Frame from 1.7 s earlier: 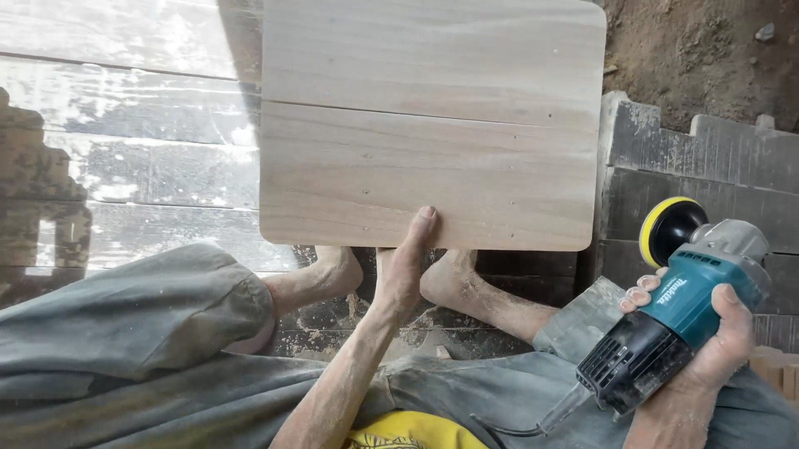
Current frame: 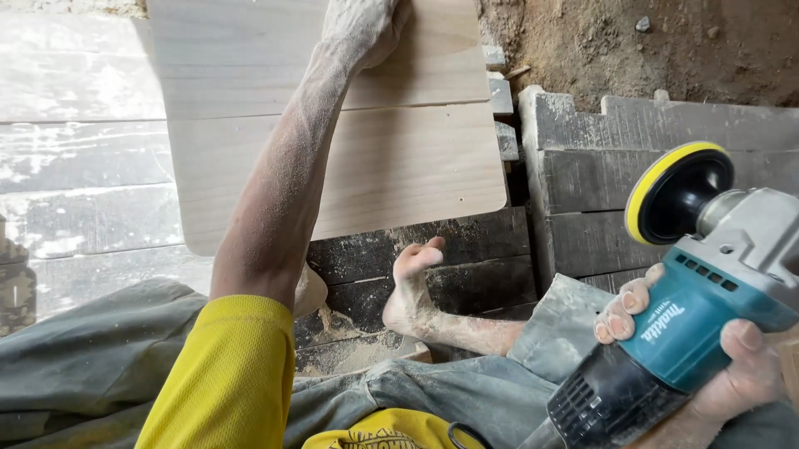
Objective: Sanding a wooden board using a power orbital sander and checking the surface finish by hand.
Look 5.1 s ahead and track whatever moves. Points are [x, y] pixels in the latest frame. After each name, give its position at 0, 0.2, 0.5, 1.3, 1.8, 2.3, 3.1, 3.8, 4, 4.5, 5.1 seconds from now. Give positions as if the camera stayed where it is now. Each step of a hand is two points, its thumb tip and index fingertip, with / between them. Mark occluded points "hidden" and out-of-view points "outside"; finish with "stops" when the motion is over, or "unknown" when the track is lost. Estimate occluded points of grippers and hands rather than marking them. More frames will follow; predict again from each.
teal power sander with yellow disc: [687, 306] [698, 328] [695, 345] [522, 386] [329, 404] outside [563, 377] [185, 395] [359, 375] [522, 304] [270, 324]
right hand: [723, 325]/[664, 257] [744, 359]/[692, 268] [747, 377]/[671, 294] [549, 396]/[496, 328] [297, 416]/[298, 338] outside/[162, 419] [583, 371]/[551, 317] [128, 442]/[142, 396] [335, 386]/[330, 337] [536, 295]/[517, 256] [226, 340]/[238, 306]

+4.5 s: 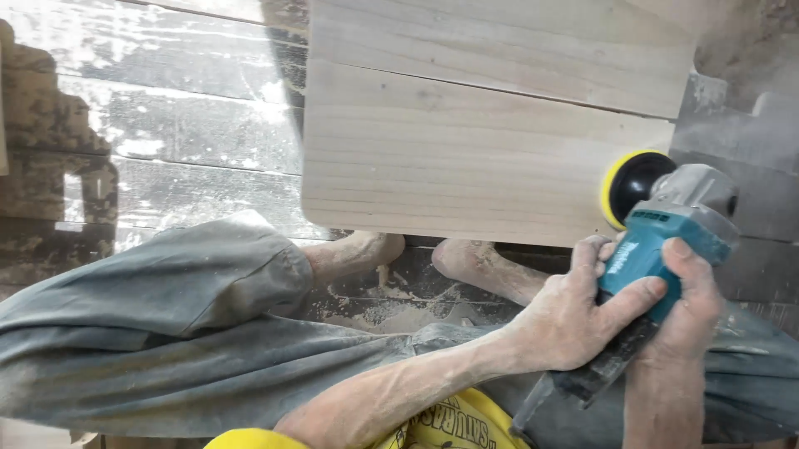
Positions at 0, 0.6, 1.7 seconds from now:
teal power sander with yellow disc: [652, 259] [402, 229] [317, 146]
left hand: [650, 296]/[604, 247] [386, 266]/[388, 235] [310, 160]/[308, 140]
right hand: [673, 252]/[643, 216] [383, 229]/[373, 206] [289, 128]/[287, 122]

